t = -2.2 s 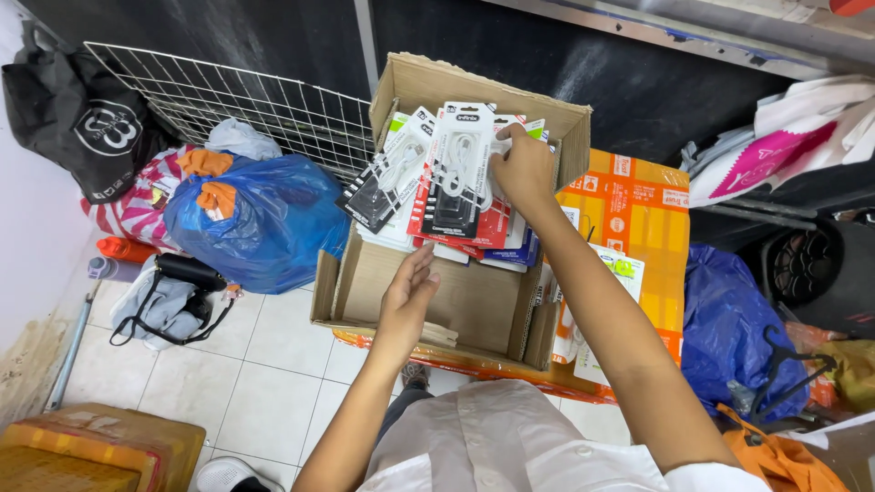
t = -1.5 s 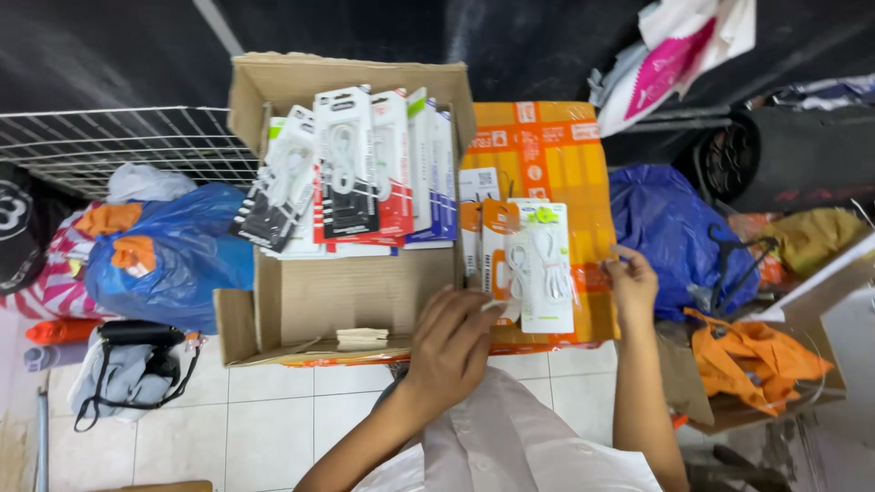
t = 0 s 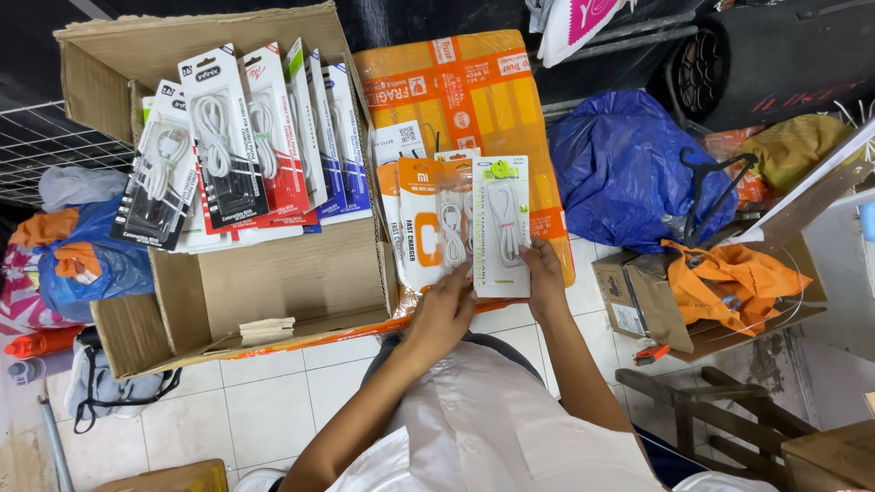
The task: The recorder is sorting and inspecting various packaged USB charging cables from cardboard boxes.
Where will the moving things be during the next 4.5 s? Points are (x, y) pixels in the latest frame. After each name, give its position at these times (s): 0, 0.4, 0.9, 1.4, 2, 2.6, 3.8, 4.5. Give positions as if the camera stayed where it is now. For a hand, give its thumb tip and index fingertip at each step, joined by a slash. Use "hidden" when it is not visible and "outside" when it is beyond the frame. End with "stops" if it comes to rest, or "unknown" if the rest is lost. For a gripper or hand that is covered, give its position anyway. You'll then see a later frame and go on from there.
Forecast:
white and green cable package card: (502, 227) (517, 215) (455, 230) (385, 244) (393, 250) (361, 296) (331, 195) (333, 201)
clear blister with white cable: (505, 230) (517, 218) (424, 240) (270, 278) (305, 289) (263, 322) (184, 258) (208, 249)
small yellow-green sticker: (499, 169) (517, 152) (436, 162) (374, 180) (402, 107) (407, 158) (352, 50) (347, 67)
left hand: (472, 296)/(469, 262) (471, 289)/(472, 263) (433, 260)/(438, 230) (402, 288)/(389, 254) (392, 296)/(379, 263) (341, 333)/(345, 288) (317, 257)/(299, 201) (323, 248)/(303, 200)
right hand: (524, 249)/(522, 238) (542, 245)/(542, 232) (486, 267)/(488, 244) (379, 220)/(369, 169) (361, 126)/(359, 104) (389, 164)/(359, 127) (311, 48)/(293, 21) (308, 66)/(292, 51)

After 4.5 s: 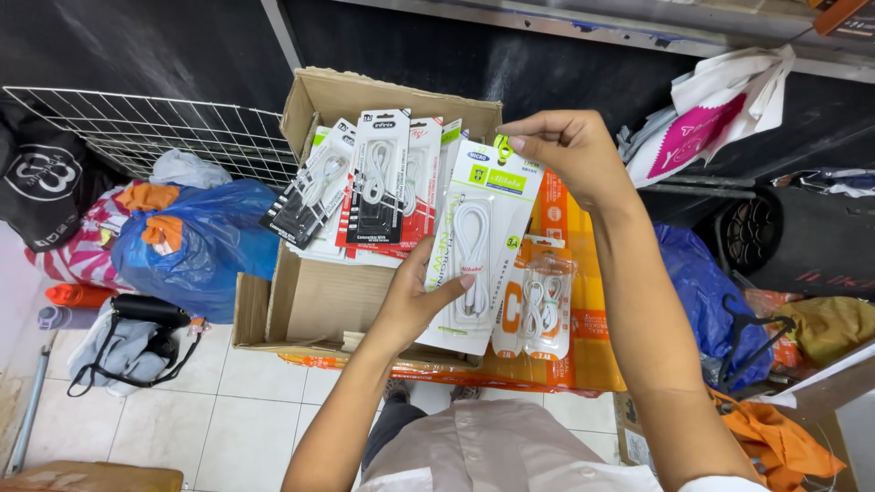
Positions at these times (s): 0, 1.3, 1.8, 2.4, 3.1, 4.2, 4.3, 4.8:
white and green cable package card: (477, 246) (458, 217) (446, 217) (483, 248) (489, 243) (501, 248) (502, 247) (496, 235)
clear blister with white cable: (470, 260) (457, 233) (463, 226) (551, 105) (569, 104) (525, 145) (530, 149) (513, 199)
small yellow-green sticker: (505, 146) (458, 145) (478, 148) (500, 150) (514, 154) hidden hidden (525, 121)
left hand: (471, 282)/(463, 239) (473, 265)/(449, 240) (496, 300)/(458, 241) (466, 306)/(460, 254) (469, 307)/(466, 257) (441, 277)/(498, 266) (443, 276)/(500, 264) (439, 267)/(502, 255)
right hand: (513, 145)/(504, 131) (441, 262)/(480, 198) (458, 256)/(469, 194) (561, 103)/(568, 45) (572, 100)/(601, 67) (521, 161)/(572, 40) (523, 160)/(579, 47) (507, 219)/(540, 116)

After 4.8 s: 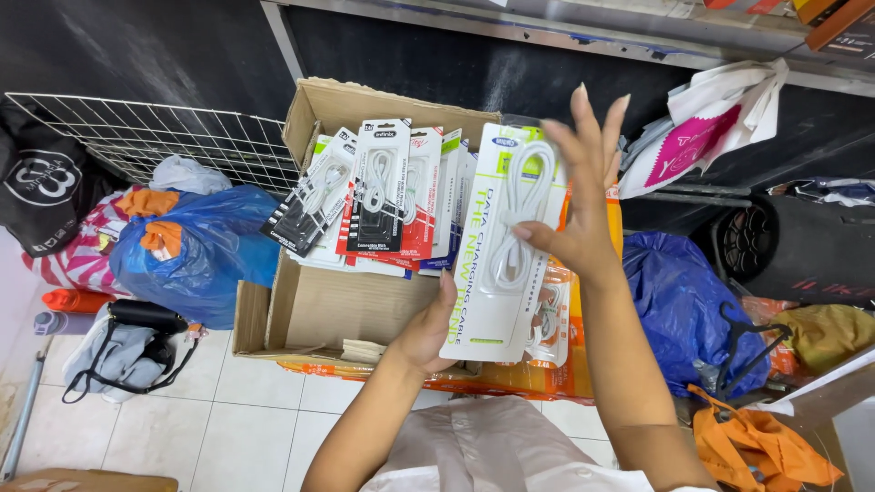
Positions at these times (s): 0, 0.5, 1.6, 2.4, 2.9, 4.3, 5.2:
white and green cable package card: (502, 246) (486, 239) (436, 186) stops
clear blister with white cable: (521, 212) (485, 263) (436, 193) (432, 186) stops
small yellow-green sticker: (532, 135) (497, 136) (444, 121) stops
orange and white fast charger card: hidden hidden hidden (523, 282) (523, 282) (541, 273) (560, 293)
clear blister with green-banded white cable: (550, 317) (550, 317) (550, 317) (550, 317) (601, 275) (622, 286) (694, 258)
left hand: (444, 276)/(506, 264) (423, 262)/(499, 245) (394, 278)/(389, 245) (473, 310)/(469, 270) (553, 351)/(564, 319) (527, 318)/(521, 287) (535, 328)/(531, 301)
right hand: (513, 231)/(546, 130) (484, 264)/(499, 200) (457, 167)/(473, 144) (583, 254)/(588, 241) (543, 306)/(556, 285) (567, 293)/(560, 267) (597, 267)/(601, 239)

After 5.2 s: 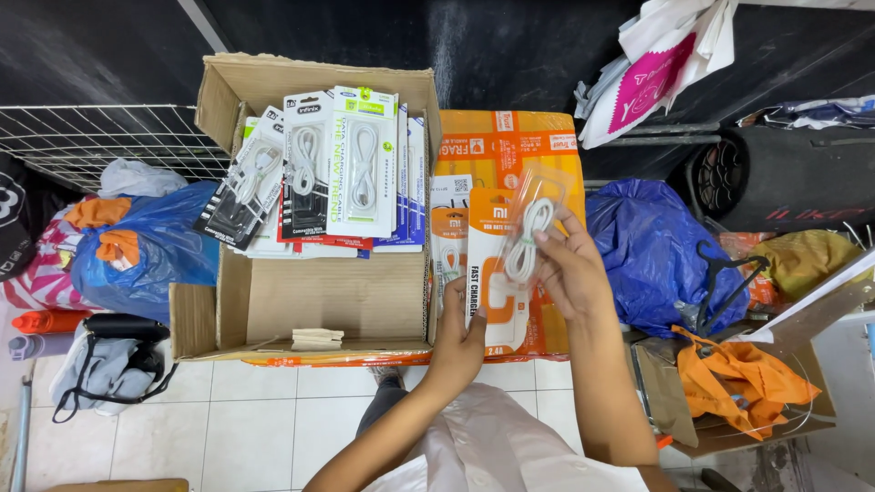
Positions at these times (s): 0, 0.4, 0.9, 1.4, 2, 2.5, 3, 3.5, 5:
orange and white fast charger card: (498, 269) (503, 271) (496, 274) (494, 274) (494, 266) (489, 271) (467, 235) (455, 218) (440, 223)
clear blister with green-banded white cable: (532, 230) (553, 183) (551, 160) (537, 168) (538, 152) (535, 157) (510, 114) (490, 75) (427, 116)
left hand: (483, 308)/(477, 280) (482, 313)/(476, 279) (468, 316)/(466, 279) (467, 317)/(462, 280) (462, 306)/(460, 270) (458, 311)/(457, 272) (424, 247)/(448, 212) (411, 201)/(475, 198) (390, 216)/(459, 194)
right hand: (540, 236)/(543, 205) (554, 192)/(557, 153) (558, 169)/(576, 129) (543, 178)/(560, 130) (548, 160)/(561, 114) (545, 168)/(562, 123) (536, 112)/(552, 61) (515, 88)/(536, 31) (481, 118)/(494, 66)

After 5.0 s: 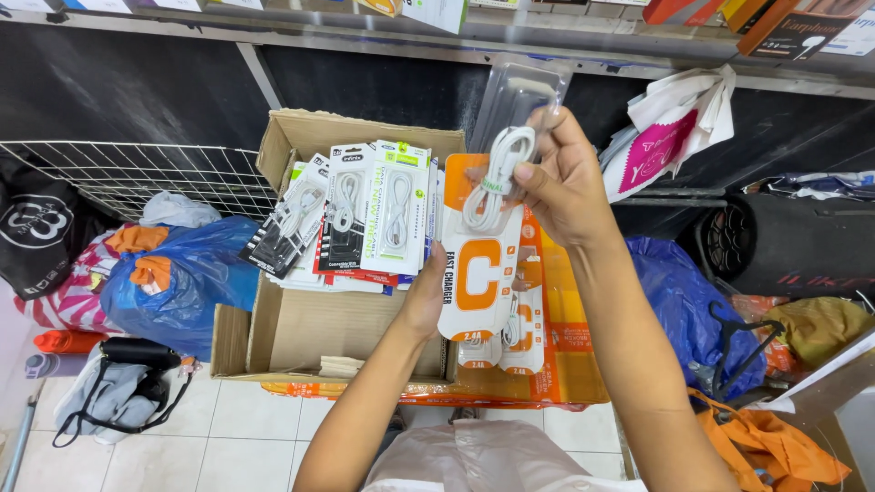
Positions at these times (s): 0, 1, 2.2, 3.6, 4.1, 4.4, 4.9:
clear blister with green-banded white cable: (506, 157) (552, 118) (524, 122) (535, 139) (538, 120) (529, 127) (510, 141)
left hand: (435, 243)/(492, 228) (429, 246)/(495, 233) (439, 251)/(488, 233) (424, 245)/(474, 232) stops
right hand: (521, 164)/(532, 124) (564, 137)/(577, 89) (534, 135)/(543, 100) (541, 161)/(559, 119) (547, 137)/(566, 107) (539, 138)/(555, 102) (520, 149)/(529, 115)

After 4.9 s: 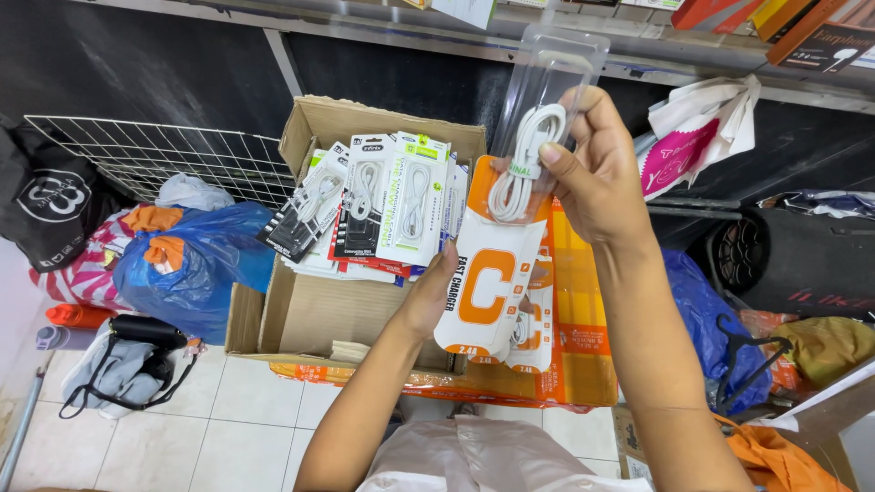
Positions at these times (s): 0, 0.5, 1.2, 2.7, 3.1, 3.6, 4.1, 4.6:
orange and white fast charger card: (491, 258) (477, 257) (471, 262) (477, 257) (473, 251) (475, 249) (475, 244) (473, 252)
clear blister with green-banded white cable: (537, 137) (542, 130) (563, 153) (559, 143) (523, 156) (502, 162) (483, 182) (481, 206)
left hand: (447, 243)/(491, 227) (439, 240)/(477, 231) (431, 244)/(490, 237) (434, 243)/(477, 215) (431, 240)/(471, 211) (427, 235)/(476, 214) (421, 230)/(484, 218) (422, 227)/(489, 220)
right hand: (547, 144)/(559, 111) (550, 144)/(565, 110) (578, 175)/(593, 145) (572, 153)/(588, 132) (537, 164)/(552, 135) (499, 181)/(556, 79) (484, 197)/(508, 100) (487, 212)/(503, 139)

